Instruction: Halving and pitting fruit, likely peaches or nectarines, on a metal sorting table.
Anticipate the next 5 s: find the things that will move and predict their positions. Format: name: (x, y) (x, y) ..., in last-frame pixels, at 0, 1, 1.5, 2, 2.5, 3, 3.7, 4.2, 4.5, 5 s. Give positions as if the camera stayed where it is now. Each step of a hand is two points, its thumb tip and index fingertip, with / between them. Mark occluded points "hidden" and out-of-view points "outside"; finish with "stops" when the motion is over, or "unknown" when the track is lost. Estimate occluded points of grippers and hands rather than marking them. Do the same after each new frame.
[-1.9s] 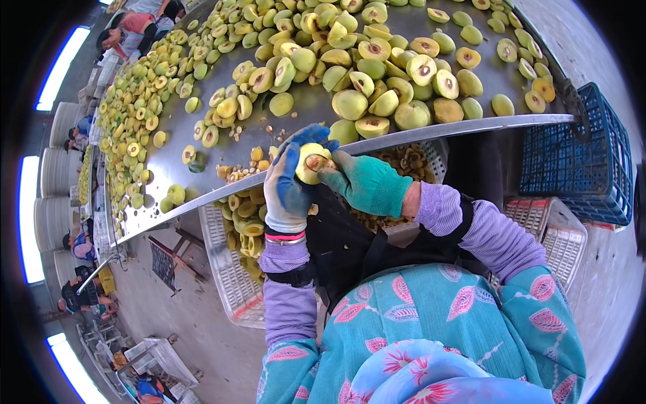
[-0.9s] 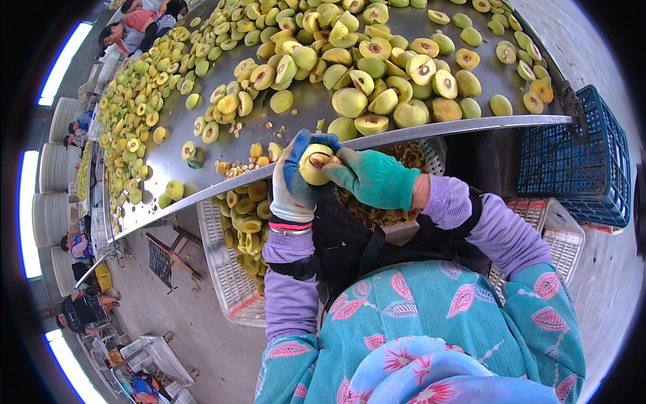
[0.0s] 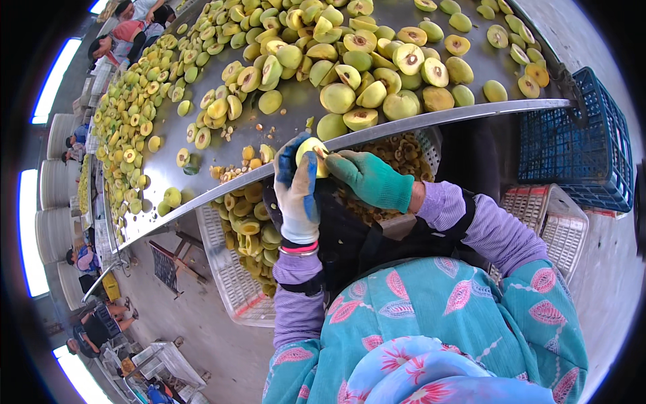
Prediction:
wooden-handled pitting tool: (325, 156) (327, 162) (326, 160) (327, 157) (332, 178) (331, 191) (362, 205) (335, 133) (313, 150) (332, 172)
pale green peach half: (313, 157) (322, 150) (318, 148) (319, 143) (329, 140) (317, 153) hidden hidden hidden hidden
yellow peach half: hidden hidden hidden hidden hidden hidden hidden (275, 114) (294, 151) (247, 193)
left hand: (303, 153)/(306, 138) (320, 138)/(314, 128) (320, 140)/(307, 125) (305, 134)/(308, 127) (327, 117)/(328, 121) (296, 130)/(326, 135) (241, 159)/(234, 164) (264, 112)/(273, 99) (270, 131)/(292, 124) (235, 176)/(241, 174)
right hand: (329, 163)/(329, 169) (323, 162)/(322, 171) (326, 162)/(328, 164) (323, 157)/(324, 164) (321, 145)/(314, 172) (315, 159)/(319, 193) (342, 175)/(345, 198) (329, 136)/(337, 150) (307, 157)/(319, 158) (320, 148)/(331, 178)

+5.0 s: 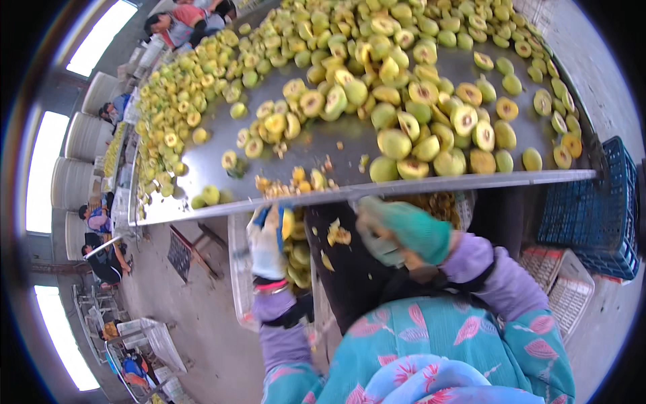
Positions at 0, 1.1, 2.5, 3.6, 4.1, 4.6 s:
wooden-handled pitting tool: (376, 224) hidden (358, 139) (358, 215) (367, 261) hidden
pile of peach halves: (378, 59) (345, 57) (366, 121) stops
yellow peach half: hidden hidden (311, 157) (353, 202) (359, 208) (358, 197)
left hand: (279, 205)/(283, 203) (232, 60)/(236, 66) (320, 166)/(304, 143) (352, 191)/(351, 174) (351, 179)/(361, 187) (348, 169)/(358, 178)
right hand: (369, 201)/(373, 229) (433, 2)/outside (339, 147)/(357, 147) (352, 217)/(358, 221) (359, 206)/(357, 241) (358, 195)/(351, 233)

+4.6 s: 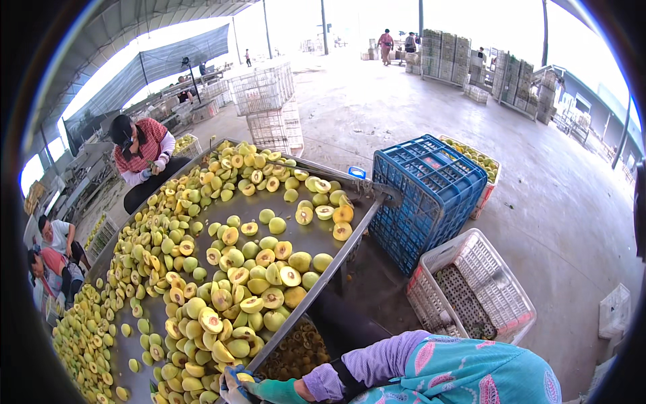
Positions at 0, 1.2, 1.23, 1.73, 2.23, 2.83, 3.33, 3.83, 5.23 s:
wooden-handled pitting tool: hidden (281, 394) (282, 396) outside outside (233, 388) (241, 388) (255, 392) (221, 391)
yellow peach half: (244, 378) (255, 375) (255, 376) (260, 387) outside hidden hidden hidden hidden
pale green peach half: (205, 399) (205, 399) (205, 399) (205, 399) (205, 399) (215, 391) (230, 389) (245, 388) hidden
left hand: (222, 365)/(234, 366) (234, 363)/(244, 363) (235, 364)/(244, 364) (242, 374)/(249, 373) outside/(232, 401) (205, 392)/(198, 380) (213, 386)/(219, 376) (227, 382)/(234, 380) (199, 393)/(189, 383)
right hand: (241, 377)/(260, 402) (248, 383)/(267, 395) (247, 384)/(265, 395) (254, 392)/(271, 402) (259, 399)/outside (235, 392)/(240, 386) (240, 390)/(247, 387) (253, 396)/(260, 395) (224, 397)/(230, 387)

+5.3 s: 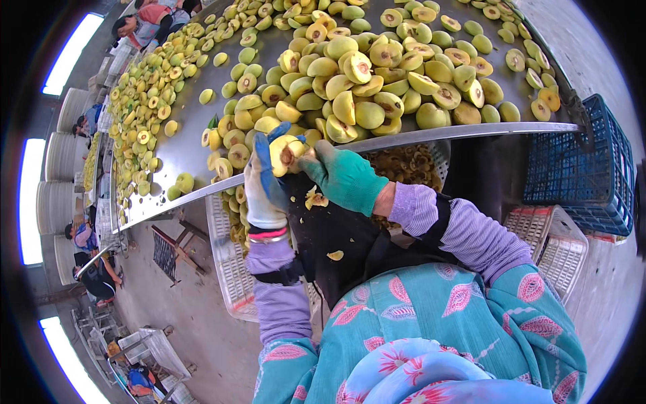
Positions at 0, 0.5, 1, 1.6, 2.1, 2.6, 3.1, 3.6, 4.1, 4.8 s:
wooden-handled pitting tool: (306, 154) (321, 169) (339, 201) (367, 206) (313, 162) (321, 174) (325, 181) (367, 209) (298, 160) (311, 172)
yellow peach half: (287, 155) (311, 161) (323, 164) hidden hidden hidden hidden hidden hidden hidden
yellow-green peach half: hidden (270, 143) (270, 143) (285, 153) (297, 162) (316, 164) (320, 166) hidden hidden hidden
yellow-green peach half: (238, 156) (238, 156) (238, 156) (238, 156) (238, 156) (238, 156) (238, 156) (238, 156) (263, 160) (296, 174)
left hand: (268, 141)/(282, 126) (304, 148)/(307, 137) (313, 147)/(322, 148) (268, 148)/(248, 138) (285, 147)/(290, 133) (295, 146)/(306, 143) (298, 147)/(311, 145) (240, 165)/(234, 165) (262, 152)/(259, 138) (271, 159)/(301, 145)
right hand: (304, 161)/(319, 154) (316, 170)/(326, 172) (325, 170)/(327, 201) (357, 174)/(355, 199) (308, 168)/(323, 167) (315, 175)/(323, 186) (319, 171)/(319, 188) (354, 179)/(353, 201) (295, 165)/(312, 163) (307, 180)/(323, 176)

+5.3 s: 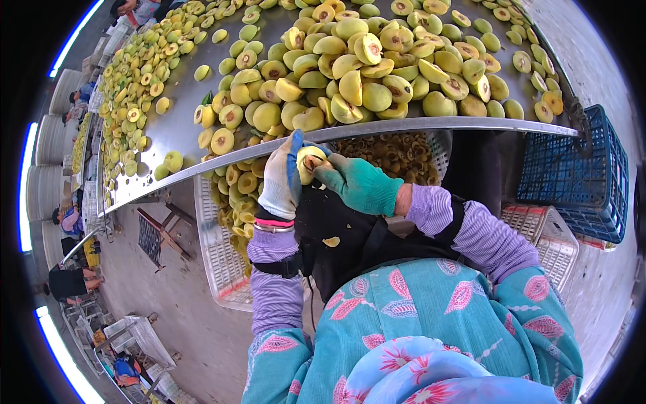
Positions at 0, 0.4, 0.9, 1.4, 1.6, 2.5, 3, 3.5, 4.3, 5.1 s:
wooden-handled pitting tool: (322, 165) (327, 166) (355, 202) (322, 149) (305, 148) (330, 194) (366, 179) (329, 126) (328, 146) (373, 190)
yellow-green peach half: (310, 164) (323, 154) (245, 204) hidden hidden hidden hidden hidden hidden hidden
yellow peach half: (222, 141) (222, 141) (222, 141) (239, 123) (291, 139) (310, 161) hidden hidden hidden hidden
yellow-green peach half: (266, 117) (266, 117) (266, 117) (266, 117) (266, 117) (266, 117) (262, 110) (284, 117) (321, 136) hidden
left hand: (294, 136)/(315, 141) (310, 136)/(318, 131) (229, 177)/(250, 171) (250, 122)/(234, 110) (274, 130)/(280, 118) (283, 148)/(299, 143) (269, 115)/(262, 94) (282, 110)/(281, 96) (299, 116)/(311, 112) (238, 128)/(224, 131)
right hand: (317, 167)/(326, 170) (324, 160)/(321, 185) (343, 166)/(351, 195) (322, 151)/(328, 166) (301, 153)/(318, 153) (318, 167)/(319, 200) (356, 144)/(353, 171) (326, 122)/(329, 141) (325, 151)/(334, 152) (364, 162)/(359, 181)

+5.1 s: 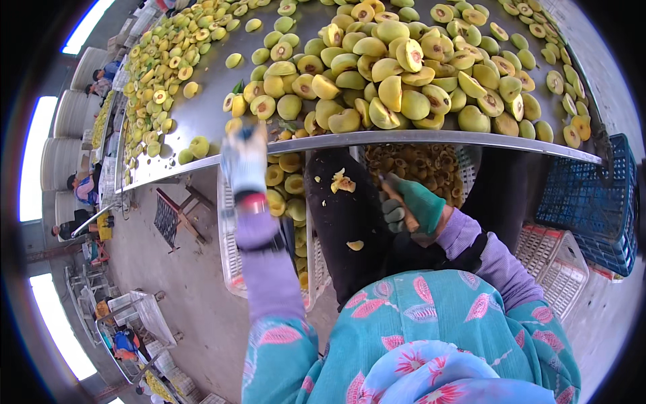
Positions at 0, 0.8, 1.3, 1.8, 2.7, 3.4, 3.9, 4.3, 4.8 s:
wooden-handled pitting tool: (395, 199) (333, 147) (344, 190) (389, 187) (359, 134) (358, 151) (364, 158) (384, 197) (405, 192)
yellow-green peach half: (262, 107) (328, 139) (338, 151) hidden hidden hidden hidden hidden hidden
green peach half: (289, 107) (289, 107) (289, 107) (308, 118) (343, 139) (348, 146) (359, 149) (357, 149) hidden
left hand: (261, 126)/(247, 128) (313, 120)/(321, 117) (317, 122)/(339, 128) (284, 119)/(268, 111) (331, 122)/(341, 116) (330, 125)/(347, 122) (338, 129)/(350, 128) (327, 144)/(344, 133) (256, 169)/(231, 169)
right hand: (387, 170)/(381, 189) (327, 153)/(340, 155) (335, 158)/(329, 186) (387, 162)/(378, 183) (338, 149)/(353, 138) (355, 155)/(365, 160) (353, 162)/(356, 176) (368, 161)/(376, 195) (398, 166)/(393, 181)

